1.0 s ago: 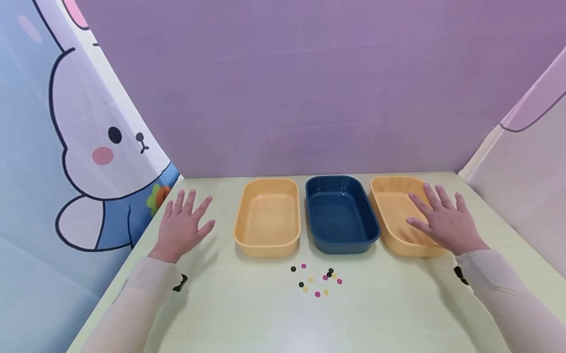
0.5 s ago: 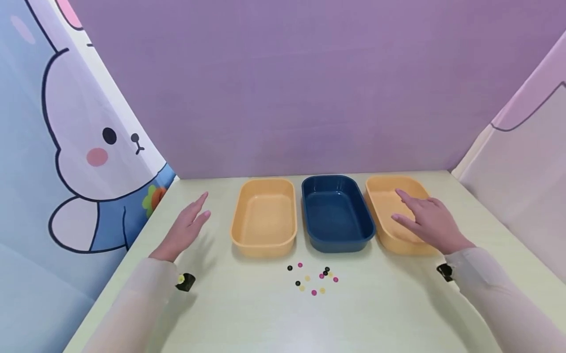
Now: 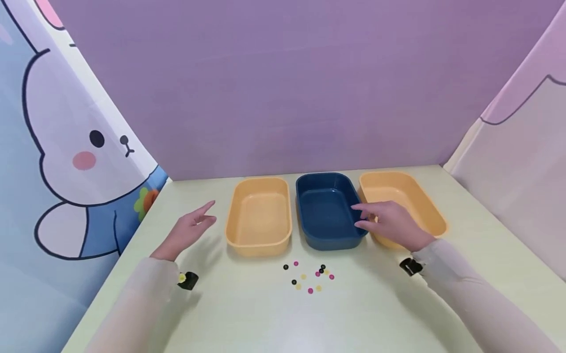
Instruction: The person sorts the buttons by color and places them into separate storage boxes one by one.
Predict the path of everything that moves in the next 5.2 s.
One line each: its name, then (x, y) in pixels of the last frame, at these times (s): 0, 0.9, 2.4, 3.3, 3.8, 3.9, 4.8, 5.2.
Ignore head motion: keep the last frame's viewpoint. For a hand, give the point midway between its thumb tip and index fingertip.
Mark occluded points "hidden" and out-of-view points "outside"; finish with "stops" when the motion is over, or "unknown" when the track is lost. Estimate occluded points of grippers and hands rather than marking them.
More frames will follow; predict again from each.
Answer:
left hand: (213, 208) (230, 233) stops
right hand: (354, 219) (333, 263) (327, 273) (327, 275) stops

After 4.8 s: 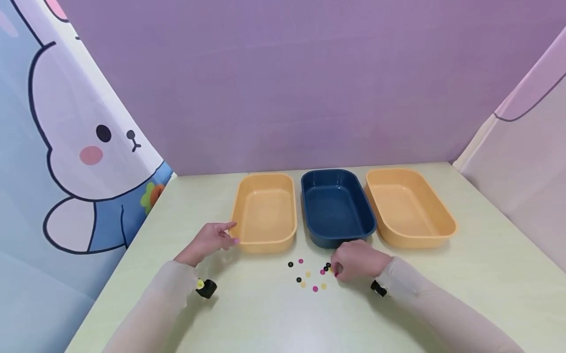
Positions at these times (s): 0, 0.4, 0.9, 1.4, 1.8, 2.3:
pink button: (336, 275) (337, 274) (337, 273) (332, 269) (327, 258) (316, 235)
right hand: (335, 277) (336, 276) (339, 275) (333, 270) (328, 261) (317, 240)

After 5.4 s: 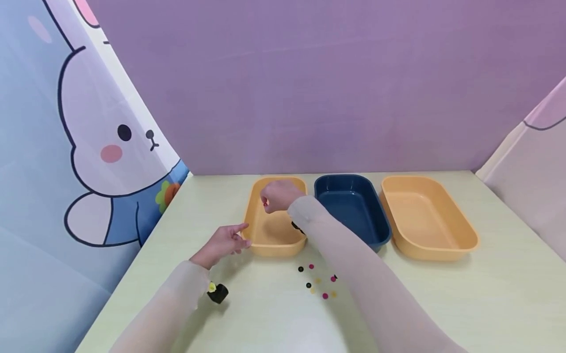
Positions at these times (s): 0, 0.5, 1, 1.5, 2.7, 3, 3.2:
pink button: (266, 203) (259, 230) stops
pink button: (325, 295) (325, 295) (325, 295) (325, 295) (325, 295) (325, 295) (312, 301)
left hand: (247, 234) (248, 234) (242, 237) (238, 239) stops
right hand: (264, 209) (262, 207) (261, 230) (274, 257) (309, 305) stops

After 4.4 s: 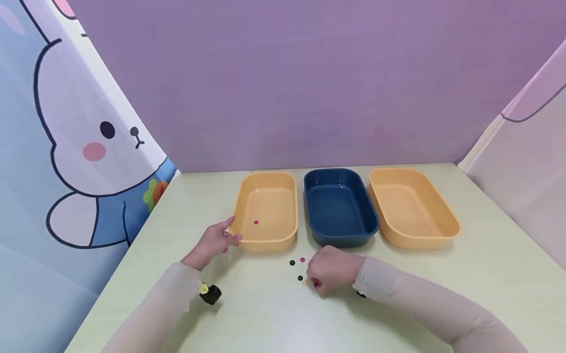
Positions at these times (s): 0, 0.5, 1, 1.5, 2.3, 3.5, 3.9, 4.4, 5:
pink button: (317, 283) (314, 268) (313, 249) (293, 223) (272, 208) (253, 203) (252, 203) (261, 216) (261, 216)
right hand: (320, 285) (316, 273) (316, 248) (298, 220) (276, 211) (254, 209) (253, 211) (258, 202) (271, 213)

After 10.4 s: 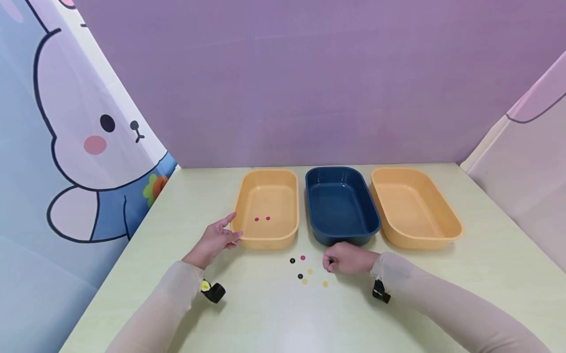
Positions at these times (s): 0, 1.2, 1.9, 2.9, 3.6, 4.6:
pink button: (328, 268) (300, 228) (285, 214) (263, 200) (262, 220) (262, 220)
right hand: (327, 271) (297, 231) (282, 216) (260, 201) (255, 198) (287, 242)

